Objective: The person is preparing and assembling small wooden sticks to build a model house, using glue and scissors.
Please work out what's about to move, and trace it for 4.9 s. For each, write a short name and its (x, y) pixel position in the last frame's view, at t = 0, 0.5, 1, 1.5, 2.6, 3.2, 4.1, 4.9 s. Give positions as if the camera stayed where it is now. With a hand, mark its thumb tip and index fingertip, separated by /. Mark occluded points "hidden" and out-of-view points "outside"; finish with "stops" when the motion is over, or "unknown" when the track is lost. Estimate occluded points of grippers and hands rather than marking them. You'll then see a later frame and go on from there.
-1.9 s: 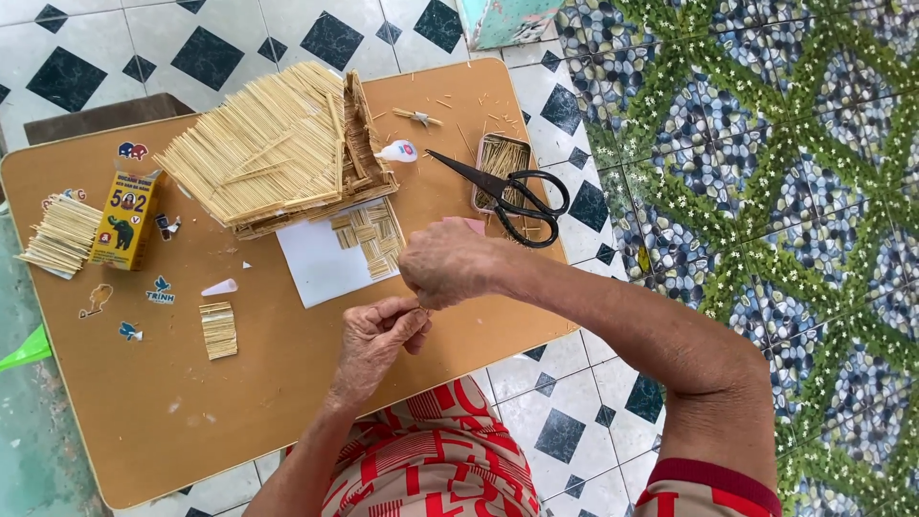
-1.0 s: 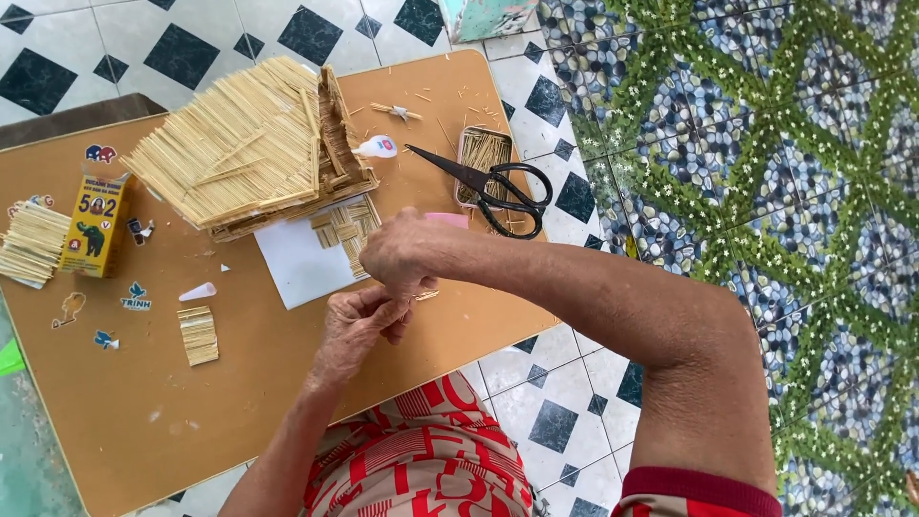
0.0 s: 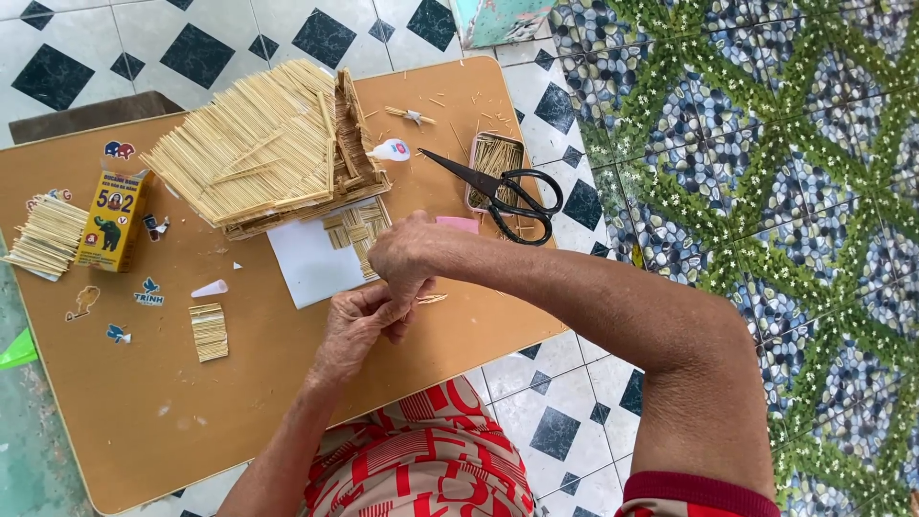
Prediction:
small bundle of thin wooden sticks: hidden hidden hidden hidden (396, 284) (412, 272) (396, 260) (391, 250)
left hand: (413, 300)/(411, 305) (413, 299)/(413, 304) (413, 293)/(412, 298) (412, 295)/(410, 298) (401, 291)/(405, 296) (407, 276)/(412, 278) (390, 265)/(396, 268) (381, 257)/(392, 260)
right hand: (402, 311)/(413, 296) (404, 314)/(418, 299) (408, 301)/(409, 289) (409, 306)/(411, 293) (405, 289)/(417, 285) (423, 273)/(445, 269) (404, 265)/(426, 263) (403, 248)/(416, 253)

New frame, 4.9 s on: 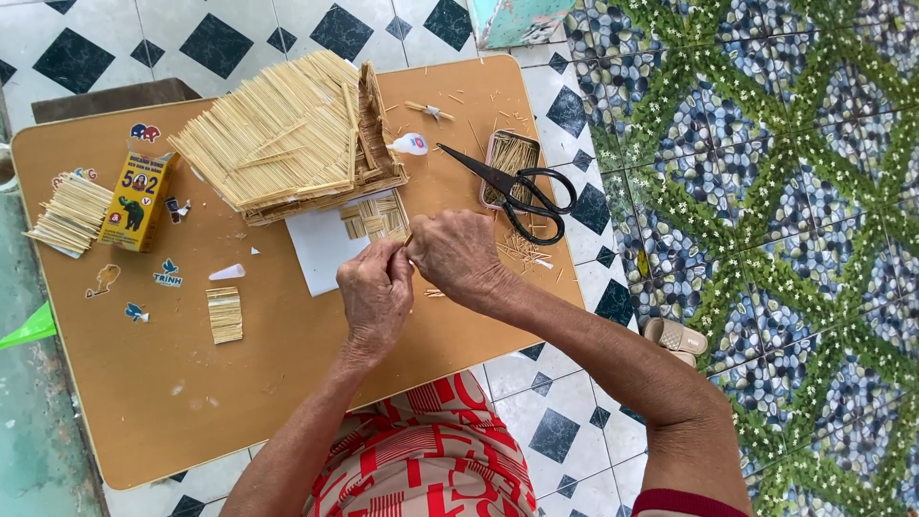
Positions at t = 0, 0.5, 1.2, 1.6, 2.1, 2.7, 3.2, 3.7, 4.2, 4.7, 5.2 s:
small bundle of thin wooden sticks: (406, 243) (417, 249) (432, 257) (431, 305) (423, 267) (428, 292) (421, 275) (420, 260) (439, 261) (436, 278) (440, 280)
left hand: (397, 248)/(408, 252) (421, 255)/(424, 254) (419, 267)/(424, 265) (425, 308)/(424, 316) (419, 267)/(425, 271) (416, 307)/(416, 312) (413, 278)/(423, 282) (418, 263)/(430, 267) (444, 269)/(453, 271) (440, 273)/(447, 273) (443, 283)/(452, 278)
right hand: (418, 241)/(430, 246) (425, 236)/(436, 244) (452, 259)/(460, 269) (445, 309)/(444, 326) (442, 270)/(447, 281) (446, 308)/(449, 310) (441, 277)/(428, 288) (451, 264)/(432, 268) (450, 277)/(433, 265) (442, 290)/(438, 261) (437, 289)/(428, 269)

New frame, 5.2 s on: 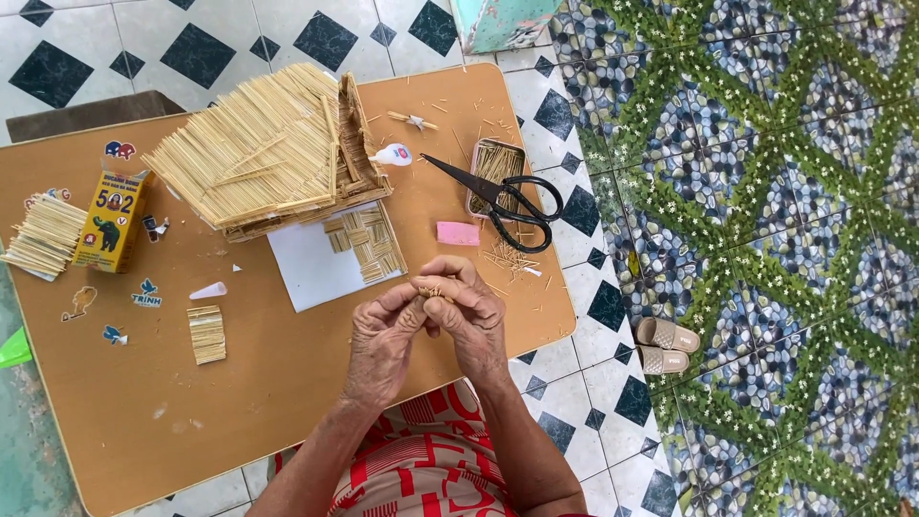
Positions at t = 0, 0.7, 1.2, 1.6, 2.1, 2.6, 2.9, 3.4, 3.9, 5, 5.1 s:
small bundle of thin wooden sticks: (429, 293) (430, 289) (429, 290) (431, 297) (427, 299) (432, 298) (436, 298) (435, 291) (432, 297) (452, 321) (453, 322)
left hand: (432, 296)/(441, 291) (421, 297)/(433, 299) (426, 287)/(433, 292) (425, 293)/(431, 299) (418, 293)/(426, 304) (428, 300)/(438, 308) (431, 302)/(437, 302) (432, 291)/(440, 300) (427, 297)/(436, 303) (453, 323)/(450, 317) (453, 322)/(452, 317)
right hand: (426, 303)/(417, 283) (423, 300)/(418, 280) (442, 286)/(442, 287) (442, 285)/(444, 301) (487, 276)/(483, 279) (429, 316)/(409, 285) (427, 310)/(418, 295) (429, 294)/(418, 293) (429, 307)/(417, 291) (453, 331)/(452, 324) (450, 335)/(445, 323)

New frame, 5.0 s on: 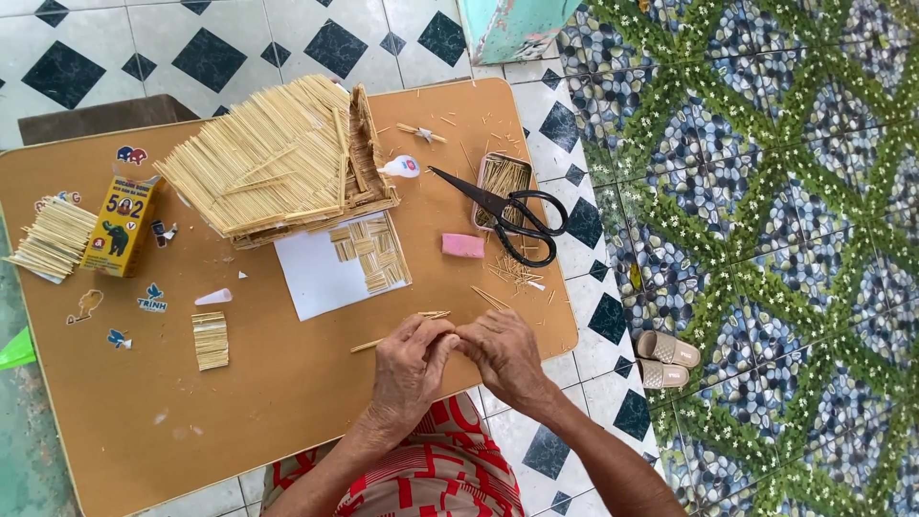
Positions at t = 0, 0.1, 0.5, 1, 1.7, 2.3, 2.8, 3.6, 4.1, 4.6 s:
small bundle of thin wooden sticks: (454, 333) (455, 334) (452, 341) (437, 376) (420, 367) (418, 383) (451, 376) (453, 362) (456, 351) (462, 346)
left hand: (455, 335)/(452, 329) (455, 334)/(453, 330) (450, 337)/(452, 333) (438, 379)/(445, 368) (418, 365)/(419, 357) (415, 380)/(419, 377) (451, 374)/(453, 371) (443, 362)/(453, 350) (442, 350)/(454, 343) (464, 347)/(464, 341)
right hand: (454, 343)/(453, 336) (451, 347)/(446, 334) (448, 354)/(443, 338) (439, 389)/(431, 399) (418, 376)/(405, 374) (417, 395)/(406, 404) (451, 385)/(439, 389) (449, 364)/(440, 362) (445, 357)/(443, 350) (455, 356)/(449, 342)

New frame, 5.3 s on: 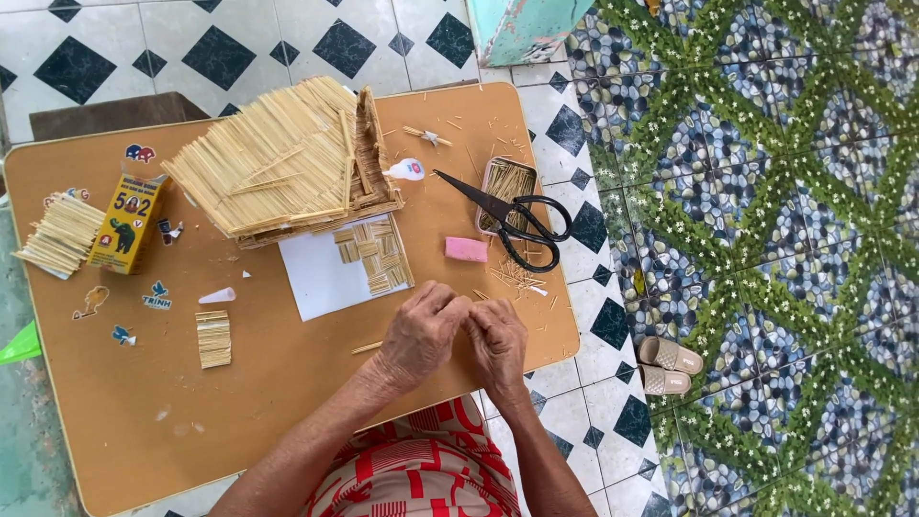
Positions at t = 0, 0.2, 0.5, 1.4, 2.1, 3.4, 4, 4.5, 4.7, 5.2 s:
small bundle of thin wooden sticks: (471, 310) (473, 301) (474, 295) (473, 295) (468, 288) (481, 295) (477, 292) (477, 300) stops
left hand: (464, 309)/(461, 322) (466, 301)/(465, 309) (469, 292)/(467, 297) (471, 299)/(466, 301) (454, 292)/(454, 293) (461, 296)/(456, 296) (465, 291)/(458, 294) (475, 297)/(475, 301) stops
right hand: (458, 314)/(461, 313) (462, 306)/(466, 300) (469, 296)/(466, 290) (457, 299)/(457, 301) (467, 296)/(467, 284) (491, 298)/(490, 290) (488, 298)/(486, 288) (471, 304)/(468, 297) stops

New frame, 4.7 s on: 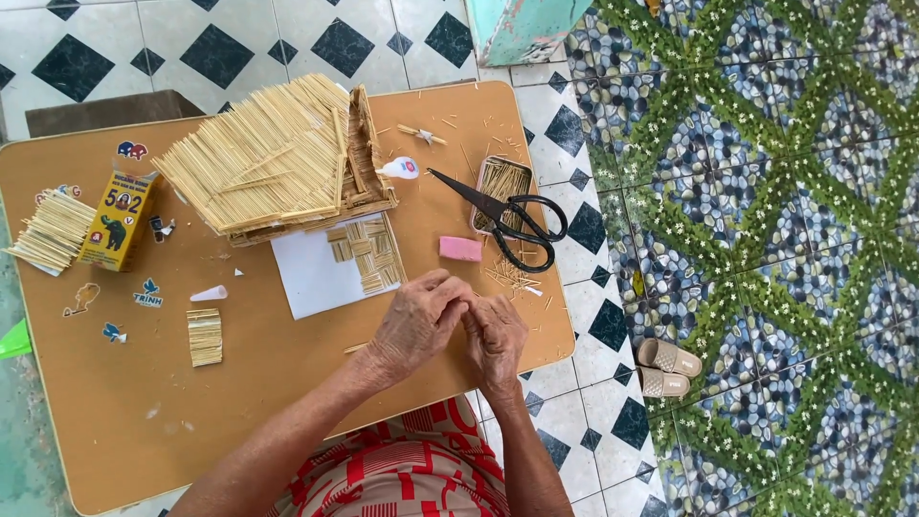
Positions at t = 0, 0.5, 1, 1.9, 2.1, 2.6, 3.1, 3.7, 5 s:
small bundle of thin wooden sticks: (470, 302) (470, 300) (465, 296) (481, 301) (480, 302) (449, 310) (449, 327) (448, 327) (441, 306)
left hand: (469, 299)/(467, 302) (465, 302)/(462, 303) (458, 302)/(451, 301) (452, 301)/(453, 293) (451, 299)/(453, 294) (452, 302)/(447, 306) (449, 315)/(442, 327) (451, 320)/(444, 329) (439, 306)/(442, 311)
right hand: (460, 300)/(457, 299) (460, 299)/(458, 302) (459, 306)/(461, 291) (496, 305)/(490, 297) (498, 304)/(490, 297) (488, 308)/(478, 299) (445, 332)/(438, 327) (436, 328)/(434, 337) (530, 261)/(537, 235)

